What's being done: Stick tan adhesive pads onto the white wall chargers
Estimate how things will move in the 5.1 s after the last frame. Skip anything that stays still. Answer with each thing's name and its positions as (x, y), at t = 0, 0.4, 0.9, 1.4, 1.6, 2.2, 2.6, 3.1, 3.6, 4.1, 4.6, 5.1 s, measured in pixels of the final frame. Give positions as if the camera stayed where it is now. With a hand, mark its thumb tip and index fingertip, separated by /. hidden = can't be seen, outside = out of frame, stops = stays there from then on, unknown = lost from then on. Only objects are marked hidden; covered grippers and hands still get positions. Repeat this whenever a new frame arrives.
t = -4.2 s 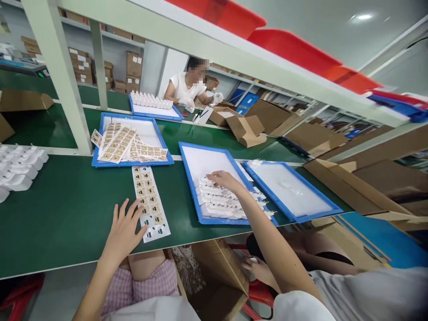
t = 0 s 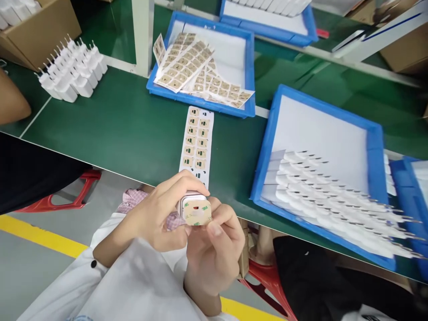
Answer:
white wall charger: (191, 203) (193, 206) (195, 204) (195, 201) (195, 200) (191, 194) (188, 187) (188, 188) (186, 183) (222, 186) (340, 166) hidden
tan adhesive pad: (197, 211) (198, 212) (198, 208) (198, 206) (198, 204) (192, 195) (188, 188) (189, 190) (187, 185) hidden hidden hidden
left hand: (196, 229)/(209, 200) (197, 232)/(210, 202) (201, 229)/(210, 199) (211, 227)/(212, 198) (208, 216)/(211, 197) (198, 202)/(206, 191) (181, 192)/(199, 183) (175, 193)/(198, 185) (186, 177)/(194, 180) (206, 183)/(227, 165) (186, 168)/(192, 163) (185, 162)/(192, 157)
right hand: (211, 218)/(207, 233) (211, 219)/(207, 234) (210, 215)/(207, 230) (210, 211)/(207, 227) (208, 209)/(207, 225) (203, 201)/(204, 207) (201, 186)/(195, 190) (201, 175)/(196, 191) (205, 172)/(192, 190) (240, 189)/(233, 177) (356, 139)/(353, 144) (399, 131)/(372, 141)

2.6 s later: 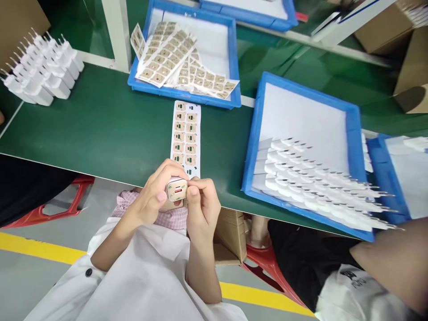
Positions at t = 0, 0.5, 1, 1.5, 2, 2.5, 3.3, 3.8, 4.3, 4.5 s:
white wall charger: (176, 189) (177, 190) (175, 184) (211, 183) (322, 151) hidden hidden hidden hidden hidden
tan adhesive pad: hidden hidden hidden hidden hidden hidden (183, 160) (181, 164) (184, 167) (178, 168)
left hand: (168, 196)/(188, 183) (161, 198)/(186, 185) (173, 179)/(183, 180) (194, 182)/(214, 161) (176, 166)/(182, 161) (175, 160)/(182, 155) (176, 163)/(183, 148) (177, 162)/(182, 154) (180, 176)/(180, 155) (177, 174)/(181, 152)
right hand: (190, 186)/(184, 190) (188, 175)/(186, 191) (192, 171)/(183, 190) (228, 186)/(222, 172) (335, 123)/(332, 128) (373, 113)/(349, 125) (181, 162)/(180, 151) (182, 166)/(181, 158) (186, 161)/(184, 167) (186, 164)/(186, 171)

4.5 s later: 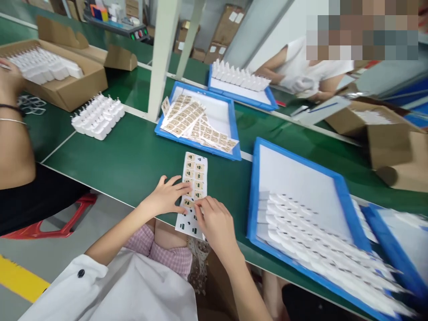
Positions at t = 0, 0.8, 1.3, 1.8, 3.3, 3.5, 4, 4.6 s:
white wall charger: hidden (94, 132) (95, 145) (166, 219) (208, 253) (204, 252) (205, 248) (208, 246)
tan adhesive pad: (189, 204) (201, 215) (197, 219) (208, 231) (259, 244) (222, 255) (211, 254) (212, 252)
left hand: (187, 210)/(192, 190) (101, 137)/(97, 125) (98, 151)/(94, 141) (170, 244)/(176, 209) (218, 276)/(219, 241) (214, 282)/(218, 240) (217, 294)/(218, 235) (222, 289)/(221, 237)
right hand: (198, 203)/(197, 209) (204, 218)/(204, 225) (203, 224)/(202, 232) (216, 234)/(210, 247) (256, 250)/(255, 273) (236, 266)/(234, 285) (223, 263)/(221, 282) (222, 259)/(219, 276)

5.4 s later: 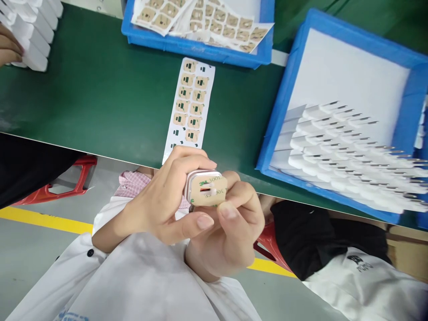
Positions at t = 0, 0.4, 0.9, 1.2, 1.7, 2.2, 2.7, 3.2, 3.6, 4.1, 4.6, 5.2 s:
white wall charger: (201, 185) (200, 183) (199, 183) (194, 174) (187, 175) (183, 173) (175, 167) (245, 157) (334, 144) outside (394, 113) hidden
tan adhesive pad: (208, 189) (206, 187) (205, 186) (197, 177) (188, 176) (184, 174) (175, 169) (242, 166) (336, 153) hidden hidden hidden
left hand: (218, 233)/(224, 172) (214, 224)/(221, 169) (212, 207)/(220, 170) (204, 197)/(210, 161) (174, 208)/(199, 162) (166, 212)/(200, 159) (183, 174)/(186, 157) (215, 156)/(250, 132) (169, 120)/(185, 118) (169, 128)/(178, 128) (167, 128)/(175, 130) (183, 136)/(196, 116)
right hand: (221, 197)/(219, 215) (216, 194)/(217, 213) (214, 193)/(217, 213) (204, 186)/(209, 204) (197, 172)/(200, 188) (200, 153)/(203, 181) (195, 146)/(185, 173) unknown

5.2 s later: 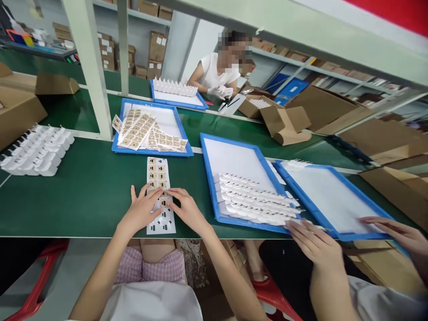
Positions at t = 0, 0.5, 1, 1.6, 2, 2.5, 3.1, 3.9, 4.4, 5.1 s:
white wall charger: hidden hidden hidden (33, 166) (41, 181) (153, 249) (174, 250) (174, 255) stops
tan adhesive pad: (165, 199) (164, 201) (171, 209) (166, 212) (173, 209) (183, 251) (209, 259) (185, 263) (181, 259) (181, 257)
left hand: (160, 206)/(166, 190) (160, 207)/(164, 195) (166, 213)/(162, 189) (49, 170)/(31, 153) (53, 177)/(43, 174) (163, 266)/(156, 232) (157, 233)/(183, 238) (181, 288)/(182, 241) (183, 281)/(183, 242) (188, 286)/(184, 242)
right hand: (167, 201)/(161, 194) (170, 198)/(166, 201) (179, 209)/(180, 214) (167, 217)/(168, 221) (173, 216)/(174, 222) (189, 251)/(191, 270) (207, 260)/(202, 276) (193, 267)/(201, 286) (187, 265)/(192, 284) (187, 263)/(193, 282)

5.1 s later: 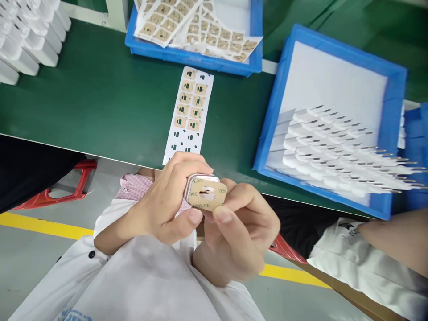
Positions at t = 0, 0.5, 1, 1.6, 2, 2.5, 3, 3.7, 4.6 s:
white wall charger: (201, 189) (203, 188) (203, 187) (202, 181) (192, 169) (189, 173) (194, 176) (190, 174) (397, 121)
tan adhesive pad: (207, 194) (210, 193) (209, 192) (205, 183) (194, 171) (190, 174) (196, 177) (188, 181) hidden
left hand: (213, 228)/(221, 177) (214, 226)/(224, 177) (211, 213)/(221, 174) (208, 206)/(215, 169) (197, 186)/(203, 159) (166, 192)/(199, 164) (188, 207)/(207, 167) (179, 159)/(194, 158) (160, 123)/(163, 124)
right hand: (217, 203)/(220, 225) (219, 201)/(224, 223) (216, 199)/(221, 219) (209, 190)/(215, 210) (200, 177)/(213, 191) (201, 166)/(207, 191) (204, 154)/(210, 188) (212, 174)/(191, 158) (395, 100)/(395, 101)

